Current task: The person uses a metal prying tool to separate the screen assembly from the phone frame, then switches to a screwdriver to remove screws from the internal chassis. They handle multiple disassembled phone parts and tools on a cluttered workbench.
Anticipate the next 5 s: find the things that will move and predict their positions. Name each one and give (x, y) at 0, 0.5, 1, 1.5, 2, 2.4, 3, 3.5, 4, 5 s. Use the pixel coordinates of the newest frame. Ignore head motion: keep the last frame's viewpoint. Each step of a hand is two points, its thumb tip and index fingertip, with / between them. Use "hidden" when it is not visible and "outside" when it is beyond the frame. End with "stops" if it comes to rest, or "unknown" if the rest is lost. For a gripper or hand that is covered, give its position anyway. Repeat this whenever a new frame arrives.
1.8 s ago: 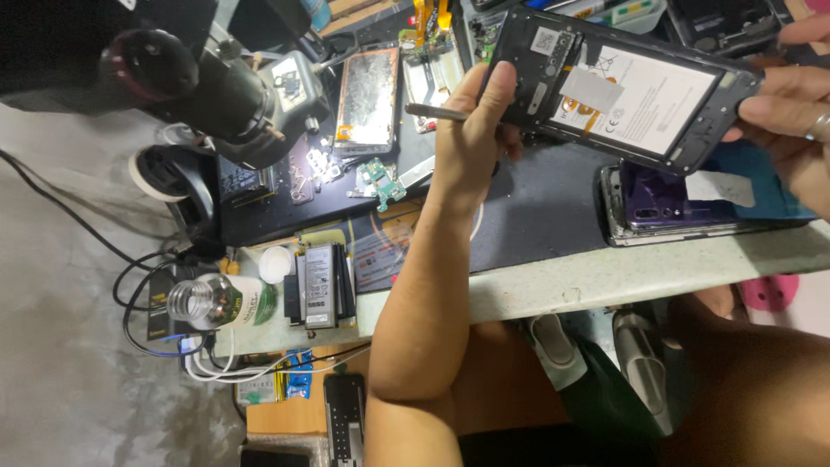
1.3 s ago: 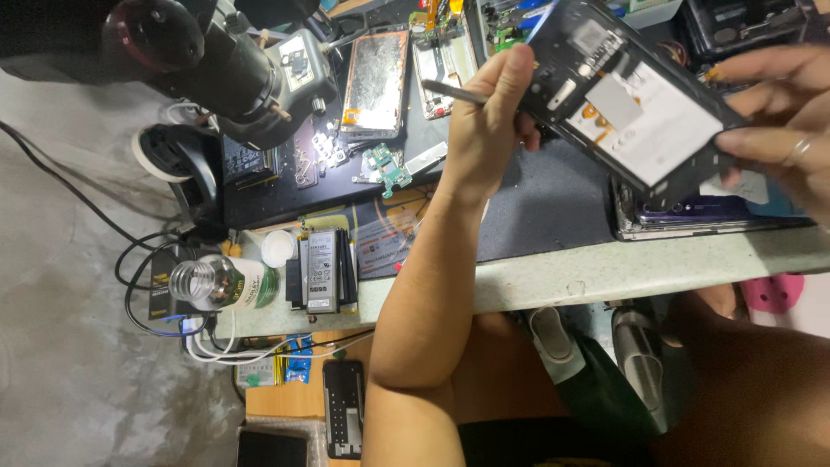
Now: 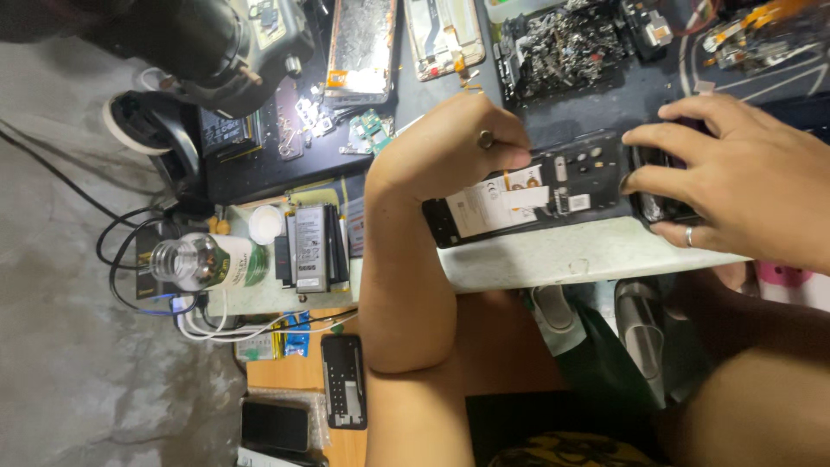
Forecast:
opened black phone with white battery: (525, 189) (533, 195) (542, 197) (542, 197) (542, 197) (542, 197) (518, 203) (501, 209) stops
slim metal prying tool: (490, 141) (518, 135) (542, 143) (558, 139) (550, 140) (534, 147) (273, 221) (260, 292) (343, 221) (364, 227)
red-capped screwdriver: hidden hidden hidden hidden hidden hidden (407, 213) (407, 213) (407, 213) (421, 197)
stack of phone parts with purple back cover: (720, 175) (720, 168) (726, 165) (725, 166) (726, 164) (628, 179) stops
left hand: (525, 164)/(526, 151) (532, 162)/(522, 145) (534, 162)/(523, 150) (562, 133)/(531, 137) (586, 86)/(542, 99) (596, 79)/(547, 86) (351, 161)/(363, 155) (354, 245)/(348, 237) (366, 233)/(360, 212) (406, 233)/(408, 212)
right hand: (667, 227)/(636, 181) (672, 232)/(643, 148) (749, 222)/(726, 124) (744, 217)/(716, 133) (737, 226)/(712, 127) (706, 227)/(699, 117) (530, 251)/(501, 199) (516, 246)/(490, 198) (519, 246)/(491, 199) (485, 229)/(466, 184)

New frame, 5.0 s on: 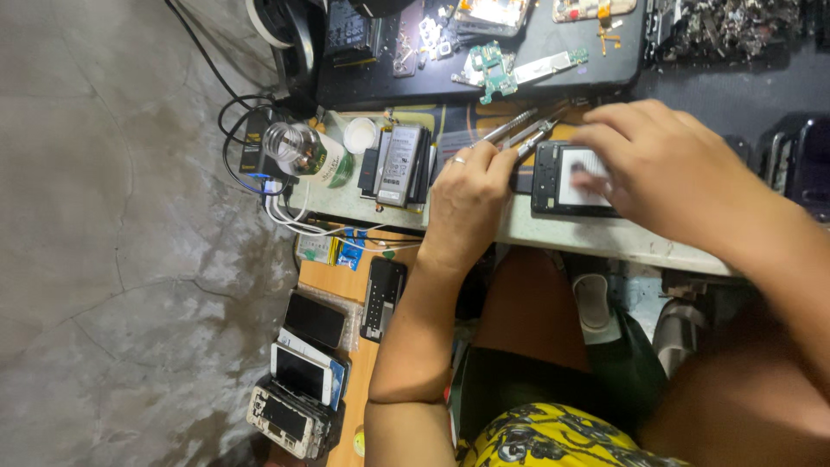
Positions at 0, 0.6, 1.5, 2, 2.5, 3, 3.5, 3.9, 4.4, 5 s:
red-capped screwdriver: (529, 143) (516, 149) (486, 132) (446, 130) (458, 128) (497, 103) outside outside outside outside
left hand: (500, 175)/(511, 155) (490, 172)/(509, 142) (469, 162)/(480, 126) (451, 155)/(444, 126) (454, 159)/(452, 133) (485, 124)/(480, 96) outside outside outside outside
right hand: (585, 193)/(583, 141) (557, 152)/(550, 126) (592, 225)/(571, 146) (558, 168)/(555, 125) (522, 80)/(532, 77) (659, 10)/outside outside (773, 30)/outside (762, 24)/(767, 6) (765, 37)/(750, 23)

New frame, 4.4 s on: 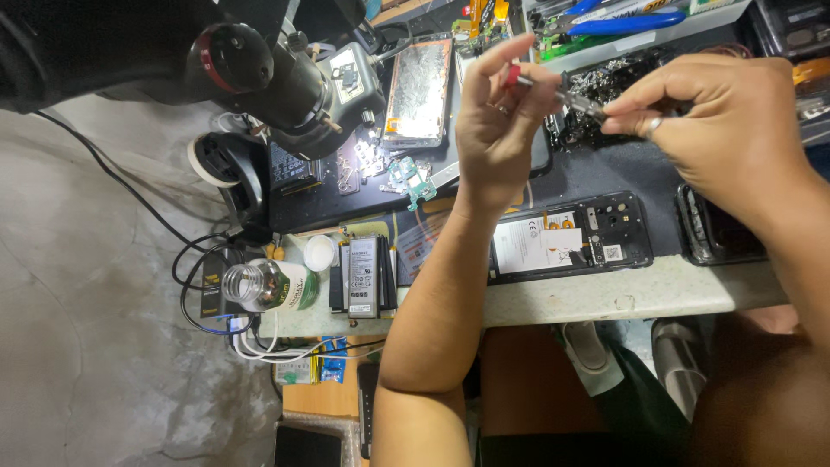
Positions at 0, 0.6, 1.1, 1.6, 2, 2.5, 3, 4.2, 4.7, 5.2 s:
red-capped screwdriver: (558, 95) (551, 88) (539, 83) (539, 84) (552, 82) (550, 86) (535, 86) stops
left hand: (554, 92)/(531, 54) (569, 98)/(522, 28) (561, 95)/(506, 30) (559, 92)/(506, 31) (570, 93)/(520, 27) (567, 94)/(515, 29) (566, 83)/(506, 32) (550, 83)/(491, 28) (556, 85)/(494, 32) (556, 86)/(495, 33)
right hand: (618, 113)/(615, 101) (626, 116)/(611, 109) (649, 68)/(650, 64) (630, 84)/(622, 67) (624, 114)/(608, 102) (613, 120)/(613, 105) (625, 97)/(624, 81) (658, 57)/(663, 65) (596, 109)/(585, 114) (599, 112)/(589, 110)

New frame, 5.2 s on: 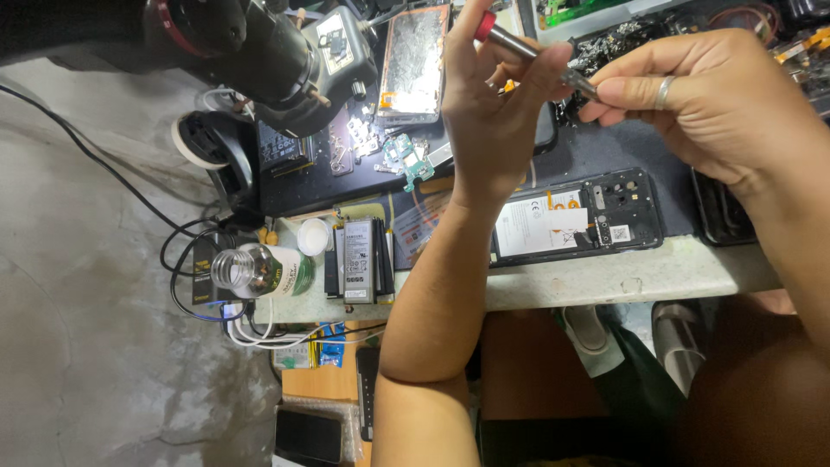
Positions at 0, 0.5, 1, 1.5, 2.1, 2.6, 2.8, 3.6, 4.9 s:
opened black phone with white battery: (575, 218) (575, 218) (575, 218) (558, 236) (559, 232) (566, 231) stops
red-capped screwdriver: (542, 60) (529, 57) (535, 61) (472, 97) (454, 193) (464, 191) (467, 191) (471, 190) (473, 189)
left hand: (562, 57)/outside (544, 58)/(488, 18) (504, 57)/(442, 25) (487, 106)/(452, 77) (470, 190)/(441, 160) (478, 190)/(446, 160) (484, 190)/(450, 162) (471, 191)/(459, 154) (488, 192)/(458, 166)
right hand: (608, 86)/(597, 83) (593, 69)/(593, 72) (572, 136)/(568, 120) (570, 274)/(550, 218) (554, 277)/(531, 222) (562, 281)/(540, 227) (562, 284)/(536, 229) (563, 288)/(538, 229) (560, 282)/(536, 223)

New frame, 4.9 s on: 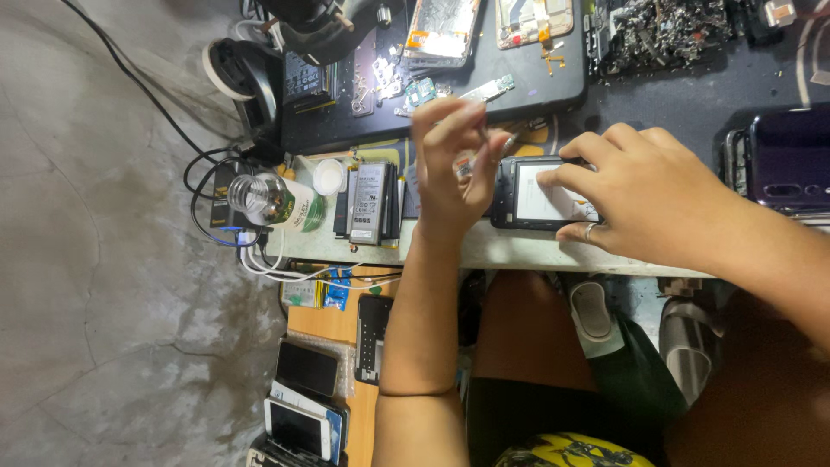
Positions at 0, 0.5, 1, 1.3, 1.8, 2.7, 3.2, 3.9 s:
opened black phone with white battery: (584, 195) (584, 197) (590, 199) (584, 197) (578, 196) (581, 196) (580, 201) (599, 202)
left hand: (502, 140)/(473, 106) (491, 139)/(468, 105) (491, 138)/(466, 103) (491, 136)/(463, 103) (490, 134)/(461, 101) (480, 140)/(463, 103) (483, 145)/(461, 117) (501, 134)/(473, 94)
right hand: (561, 242)/(547, 180) (563, 246)/(545, 180) (566, 247)/(547, 180) (564, 248)/(546, 183) (576, 242)/(549, 187) (599, 230)/(590, 128) (598, 239)/(580, 135) (560, 245)/(550, 161)

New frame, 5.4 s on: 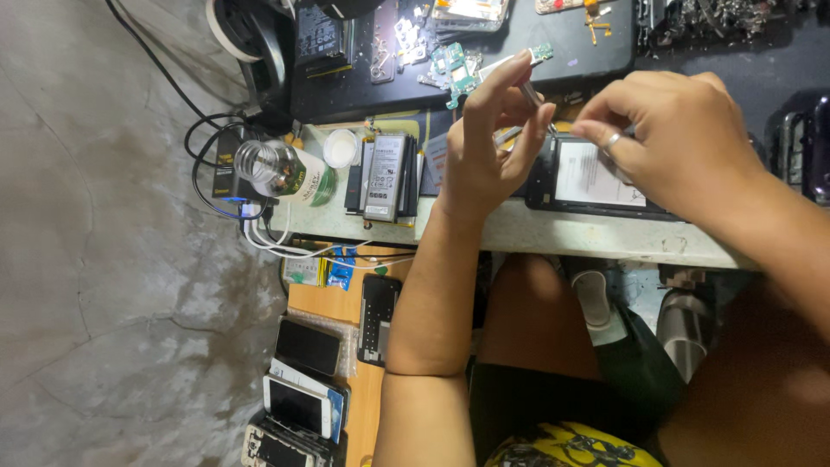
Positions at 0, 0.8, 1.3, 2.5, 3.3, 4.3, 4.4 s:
opened black phone with white battery: (622, 179) (622, 179) (634, 175) (653, 177) stops
red-capped screwdriver: (533, 100) (543, 99) (545, 95) (555, 103) (558, 106) (548, 97) (542, 92)
left hand: (551, 109)/(515, 60) (557, 106)/(531, 59) (553, 111)/(535, 60) (570, 112)/(549, 70) (569, 112)/(544, 73) (567, 107)/(532, 59) (560, 107)/(523, 58)
right hand: (580, 135)/(591, 126) (569, 136)/(569, 114) (570, 207)/(569, 130) (580, 210)/(577, 135) stops

